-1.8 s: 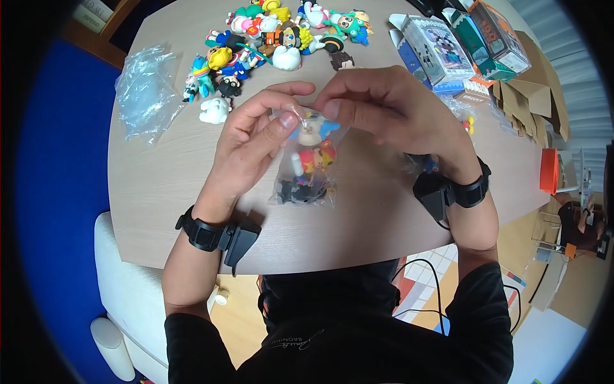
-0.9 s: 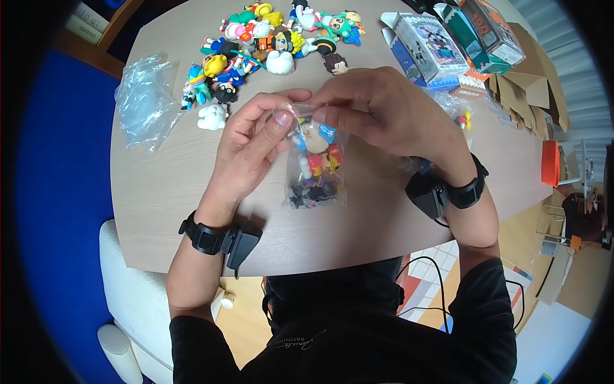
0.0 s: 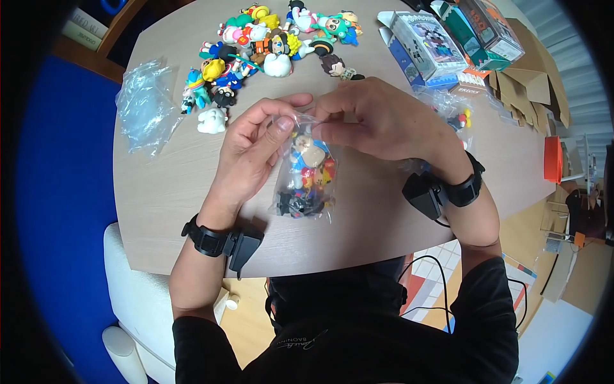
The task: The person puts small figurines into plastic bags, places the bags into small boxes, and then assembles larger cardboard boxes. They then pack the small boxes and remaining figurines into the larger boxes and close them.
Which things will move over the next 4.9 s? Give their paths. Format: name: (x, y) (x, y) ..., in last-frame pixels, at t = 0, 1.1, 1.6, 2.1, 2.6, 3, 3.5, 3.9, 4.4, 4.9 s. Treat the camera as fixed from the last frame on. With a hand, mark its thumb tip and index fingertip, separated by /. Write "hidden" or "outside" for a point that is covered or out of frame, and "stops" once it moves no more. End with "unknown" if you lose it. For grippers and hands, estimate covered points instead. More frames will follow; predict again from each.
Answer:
clear bag of colorful figurines: (307, 167) (301, 153) (298, 170) (415, 83) (440, 122) (439, 130) (442, 124) (441, 125) (441, 124) (451, 123)
left hand: (286, 121)/(297, 114) (274, 108)/(295, 114) (276, 112)/(286, 131) (278, 106)/(299, 114) (284, 109)/(300, 118) (289, 115)/(300, 126) (291, 117)/(302, 129) (293, 121)/(304, 126) (394, 362)/(415, 355) outside
right hand: (326, 133)/(330, 127) (314, 123)/(317, 112) (311, 143)/(325, 137) (455, 61)/(445, 65) (463, 85)/(458, 82) (418, 84)/(413, 73) (451, 96)/(451, 99) (450, 89)/(458, 101) (448, 87)/(459, 80) (265, 159)/(265, 136)

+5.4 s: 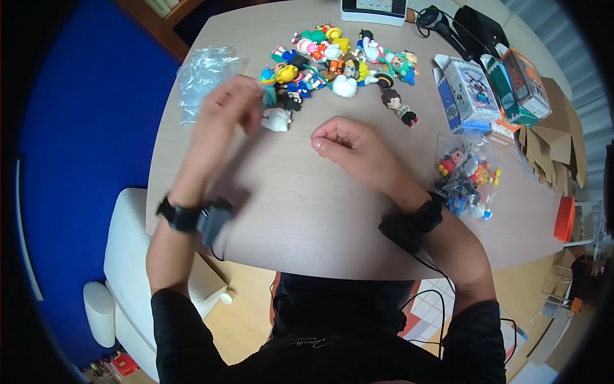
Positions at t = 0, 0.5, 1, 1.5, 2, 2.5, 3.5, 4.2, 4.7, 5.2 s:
clear zip bag: hidden (214, 84) (219, 84) (331, 165) (330, 146) (325, 174) (355, 139) (346, 139) (322, 122) (367, 161)
brown-haired figurine: (399, 107) (399, 107) (399, 107) (399, 107) (399, 107) (397, 105) (359, 135) (334, 144) (314, 151) hidden
left hand: (252, 86)/(260, 96) (197, 79)/(191, 79) (179, 53)/(185, 52) (351, 120)/(350, 119) (332, 115)/(332, 111) (353, 147)/(339, 149) (355, 131)/(345, 120) (352, 123)/(336, 111) (309, 99)/(300, 76) (370, 173)/(361, 151)
right hand: (316, 146)/(314, 143) (328, 131)/(321, 133) (343, 114)/(332, 122) (355, 123)/(344, 134) (363, 122)/(360, 131) (400, 110)/(406, 98) (381, 135)/(381, 122) (358, 142)/(347, 131) (387, 112)/(384, 81) (382, 105)/(375, 69)

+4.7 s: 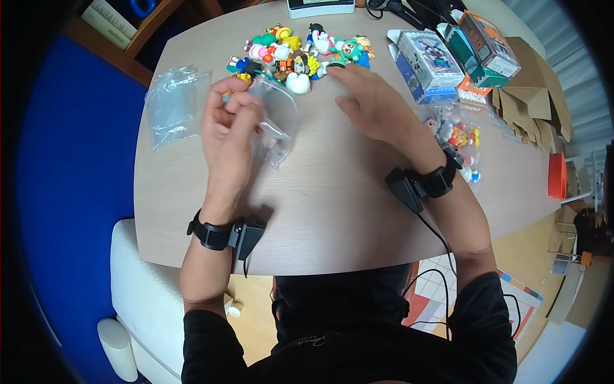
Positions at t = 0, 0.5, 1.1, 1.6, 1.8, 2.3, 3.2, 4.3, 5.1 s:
clear zip bag: (272, 123) (326, 152) (324, 150) (318, 144) (309, 142) (316, 141) (311, 155) (301, 156) (318, 146)
brown-haired figurine: (273, 152) hidden hidden hidden hidden hidden (308, 170) (302, 174) (318, 166)
green and orange figurine with black hat: (334, 67) (334, 67) (345, 73) (357, 81) (340, 117) (329, 122) (325, 129) (311, 144) (327, 132)
left hand: (255, 103)/(244, 83) (331, 163)/(317, 144) (329, 175)/(314, 160) (310, 153)/(301, 152) (309, 137)/(302, 144) (319, 132)/(319, 132) (299, 120)/(308, 105) (292, 112)/(293, 110) (293, 107)/(295, 106)
right hand: (342, 99)/(334, 69) (338, 94)/(324, 60) (325, 96)/(325, 64) (356, 90)/(348, 73) (347, 122)/(333, 101) (320, 106)/(318, 94) (323, 111)/(323, 107) (311, 134)/(314, 121) (331, 115)/(330, 112)

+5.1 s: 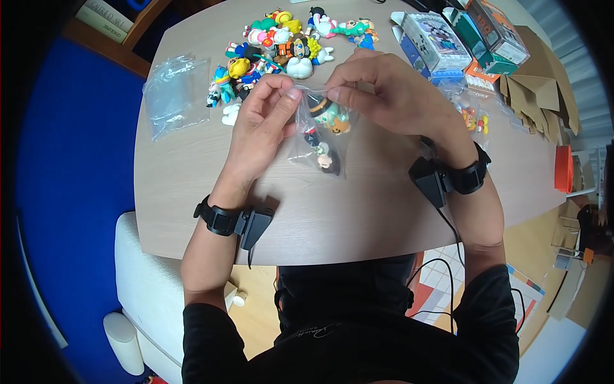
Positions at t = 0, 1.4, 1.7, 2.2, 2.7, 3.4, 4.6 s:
clear zip bag: (320, 131) (335, 142) (335, 145) (332, 146) (335, 143) (341, 150) (338, 144)
brown-haired figurine: (320, 152) (335, 171) (338, 168) (335, 168) (334, 167) (341, 171) (341, 170)
green and orange figurine with black hat: (330, 115) (340, 140) (335, 138) (332, 140) (338, 138) (351, 146) (345, 146)
white rabbit figurine in blue dress: (323, 56) hidden hidden (332, 51) (333, 75) (344, 100) (330, 117)
yellow-haired figurine in orange suit: (299, 48) (299, 48) (303, 47) (313, 52) (331, 90) (354, 76) (354, 76)
left hand: (293, 90)/(295, 89) (316, 112)/(318, 116) (321, 119)/(316, 127) (315, 113)/(320, 115) (312, 112)/(323, 104) (309, 114)/(311, 103) (300, 98)/(302, 94)
right hand: (334, 97)/(333, 95) (314, 66)/(308, 55) (313, 54)/(301, 30) (327, 63)/(331, 42) (346, 88)/(335, 61) (360, 117)/(352, 88) (351, 110)/(341, 97)

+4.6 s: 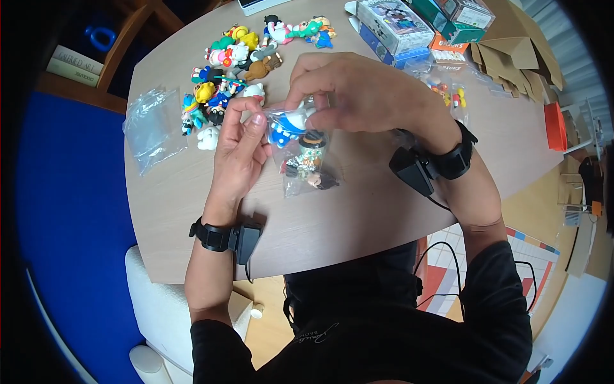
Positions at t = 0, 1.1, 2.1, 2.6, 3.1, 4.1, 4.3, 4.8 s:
clear zip bag: (301, 152) (296, 136) (384, 108) (383, 108) (379, 141) stops
brown-haired figurine: (311, 176) (319, 162) (388, 139) (381, 130) hidden hidden hidden hidden
green and orange figurine with black hat: (310, 152) (304, 141) (400, 121) (394, 108) hidden hidden hidden hidden
white rabbit figurine in blue dress: (290, 126) (284, 130) (385, 96) (378, 91) hidden hidden hidden hidden
left hand: (258, 114)/(260, 109) (244, 110)/(264, 107) (244, 102)/(277, 106) (251, 104)/(280, 110) (256, 105)/(281, 111) (148, 141)/(136, 144) (137, 142)/(136, 148) (142, 135)/(132, 139)
right hand: (308, 115)/(296, 104) (290, 101)/(300, 101) (403, 60)/(399, 65) (411, 67)/(402, 60) (344, 113)/(329, 91) (334, 120)/(316, 92) stops

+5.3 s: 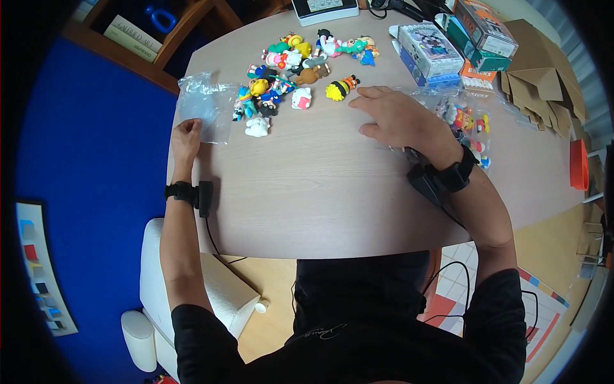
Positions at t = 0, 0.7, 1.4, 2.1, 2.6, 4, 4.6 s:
clear zip bag: (207, 110) (319, 113) (316, 132) (312, 137) (315, 122) (297, 134) (298, 147)
white and pink Hello Kitty figurine: (302, 98) (302, 98) (302, 98) (302, 98) (302, 98) (310, 155) (309, 143)
left hand: (198, 118)/(195, 122) (283, 103)/(285, 91) (321, 147)/(320, 146) (317, 145)/(314, 151) (300, 141)/(289, 151) (293, 135)/(293, 153) (292, 130)/(289, 153)
right hand: (369, 127)/(356, 102) (344, 92)/(341, 105) (323, 140)/(321, 139) (318, 155)/(320, 149) (347, 114)/(347, 104) (326, 162)/(300, 140) (317, 151)/(308, 127)

